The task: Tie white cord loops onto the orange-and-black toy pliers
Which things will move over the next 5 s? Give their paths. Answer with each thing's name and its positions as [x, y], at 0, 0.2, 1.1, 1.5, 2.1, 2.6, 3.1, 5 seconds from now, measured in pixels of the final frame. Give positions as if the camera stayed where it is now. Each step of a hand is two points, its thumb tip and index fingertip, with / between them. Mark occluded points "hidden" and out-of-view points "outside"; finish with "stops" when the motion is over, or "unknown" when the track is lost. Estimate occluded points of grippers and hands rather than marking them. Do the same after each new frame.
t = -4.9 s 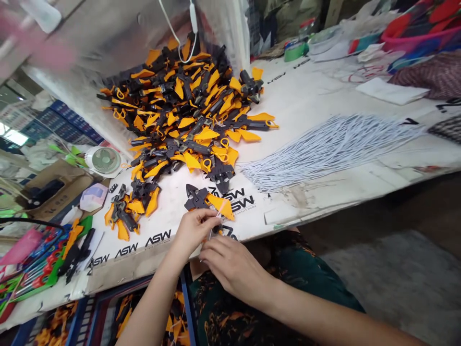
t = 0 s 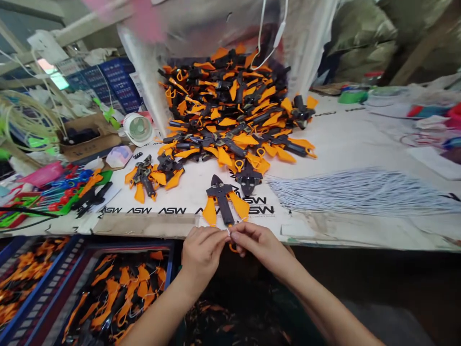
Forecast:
white cord: [229, 231] [230, 232] [230, 240] [232, 242] [230, 238] [227, 245] [225, 247] hidden
left hand: [225, 237]/[230, 234] [225, 239]/[231, 238] [228, 241]/[228, 247] [226, 247]/[228, 254] [224, 246]/[230, 247] [222, 242]/[221, 247] [219, 248]/[222, 252] [157, 182]/[145, 179]
right hand: [230, 234]/[228, 236] [229, 234]/[232, 239] [227, 241]/[232, 250] [234, 247]/[236, 252] [227, 239]/[232, 249] [227, 242]/[234, 251] [225, 245]/[231, 255] unknown

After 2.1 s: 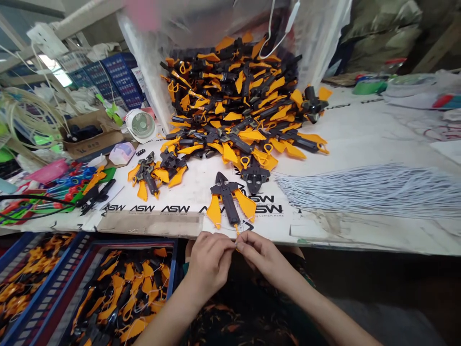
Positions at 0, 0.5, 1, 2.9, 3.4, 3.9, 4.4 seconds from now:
orange-and-black toy pliers: [147, 174] [147, 174] [147, 174] [141, 171] [201, 186] [243, 203] [235, 208]
white cord: [237, 238] [233, 246] [231, 248] hidden hidden hidden hidden
white cord: hidden hidden hidden hidden hidden [304, 207] [244, 224]
left hand: [230, 247]/[237, 249] [228, 243]/[227, 247] [225, 249]/[228, 253] [160, 180]/[148, 176] [190, 200]/[199, 199] [234, 232]/[234, 206] [242, 239]/[225, 207]

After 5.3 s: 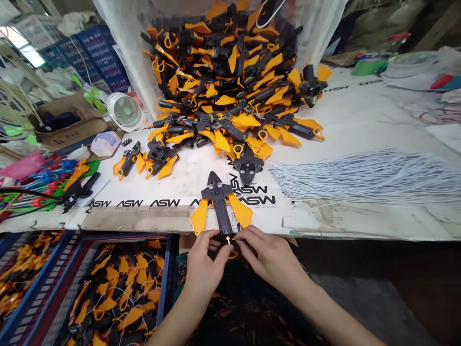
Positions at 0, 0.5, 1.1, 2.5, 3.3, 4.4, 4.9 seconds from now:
orange-and-black toy pliers: [220, 207] [221, 206] [220, 204] [219, 202] [220, 202] [226, 199] [222, 201]
white cord: [228, 238] [230, 241] [225, 241] [202, 237] [202, 237] [191, 234] [201, 236]
left hand: [228, 245]/[223, 234] [232, 249]/[223, 233] [221, 240]/[221, 239] [197, 240]/[199, 240] [203, 238]/[202, 237] [186, 234]/[191, 242] [196, 244]/[205, 239]
right hand: [243, 239]/[236, 241] [239, 239]/[235, 243] [236, 239]/[231, 239] [211, 228]/[212, 234] [209, 229]/[211, 235] [194, 238]/[192, 240] [199, 239]/[204, 247]

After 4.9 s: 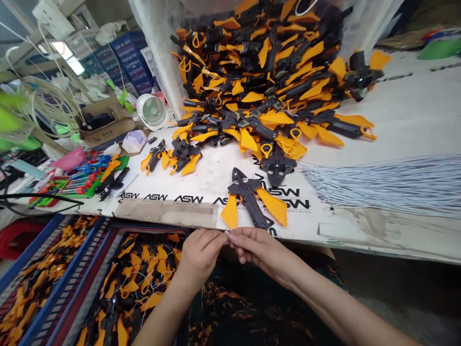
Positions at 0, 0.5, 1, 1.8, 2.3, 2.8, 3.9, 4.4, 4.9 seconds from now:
white cord: [228, 233] [231, 235] [233, 239] [231, 241] [230, 243] [232, 240] [237, 241] [234, 246] [225, 249]
left hand: [222, 240]/[231, 236] [225, 233]/[225, 242] [232, 236]/[229, 246] [227, 244]/[232, 248] [226, 241]/[229, 248] [227, 246]/[234, 246] [232, 244]/[237, 247] [228, 247]/[230, 248] [213, 247]/[218, 251]
right hand: [228, 235]/[231, 244] [232, 230]/[233, 236] [238, 238]/[234, 245] [232, 245]/[236, 249] [227, 242]/[231, 250] [230, 243]/[233, 250] [239, 241]/[240, 248] [238, 245]/[241, 252] [235, 250]/[239, 258]

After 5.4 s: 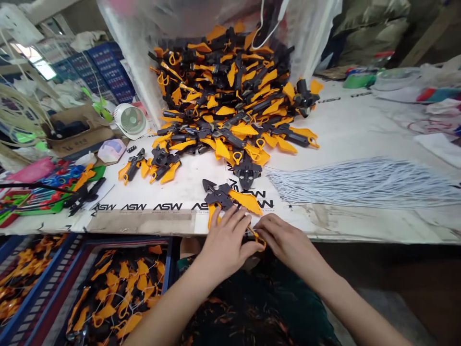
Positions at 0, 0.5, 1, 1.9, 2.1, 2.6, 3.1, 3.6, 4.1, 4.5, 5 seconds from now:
white cord: [254, 232] [264, 220] [229, 251] [252, 249] [274, 216] [249, 224] [237, 229] [240, 235] [238, 234] [236, 238] [242, 239]
left hand: [255, 244]/[249, 220] [236, 227]/[240, 219] [234, 214]/[236, 219] [247, 216]/[248, 220] [245, 217]/[250, 220] [242, 222]/[249, 216] [234, 229]/[239, 235] [238, 240]/[241, 241] [233, 238]/[237, 239] [236, 234]/[230, 245] [241, 244]/[239, 248]
right hand: [262, 227]/[258, 231] [292, 224]/[284, 222] [243, 254]/[229, 245] [261, 216]/[255, 218] [302, 203]/[300, 206] [256, 219]/[252, 221] [243, 231]/[240, 233] [238, 235]/[239, 243] [235, 234]/[236, 242] [240, 239]/[234, 241] [236, 246]/[243, 253]

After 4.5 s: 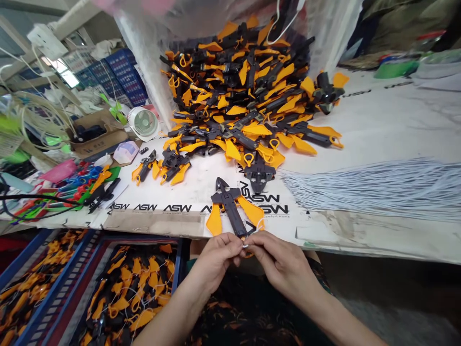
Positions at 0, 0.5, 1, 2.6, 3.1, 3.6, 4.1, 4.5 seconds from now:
orange-and-black toy pliers: [232, 207] [230, 208] [231, 209] [235, 206] [196, 224] hidden hidden hidden
orange-and-black toy pliers: [259, 170] [259, 170] [259, 170] [259, 170] [259, 170] [259, 170] [258, 164] [215, 200]
white cord: [247, 244] [253, 246] [247, 249] [239, 235] [204, 263] hidden hidden hidden
left hand: [246, 241]/[241, 251] [252, 252]/[250, 255] [238, 250]/[242, 254] [231, 223]/[230, 216] [196, 239]/[188, 221] unknown
right hand: [251, 246]/[245, 248] [247, 253]/[254, 260] [246, 251]/[249, 259] [295, 224]/[289, 219] [318, 191]/[314, 191] [320, 188]/[320, 189] [323, 198]/[318, 201] [335, 194]/[327, 192]

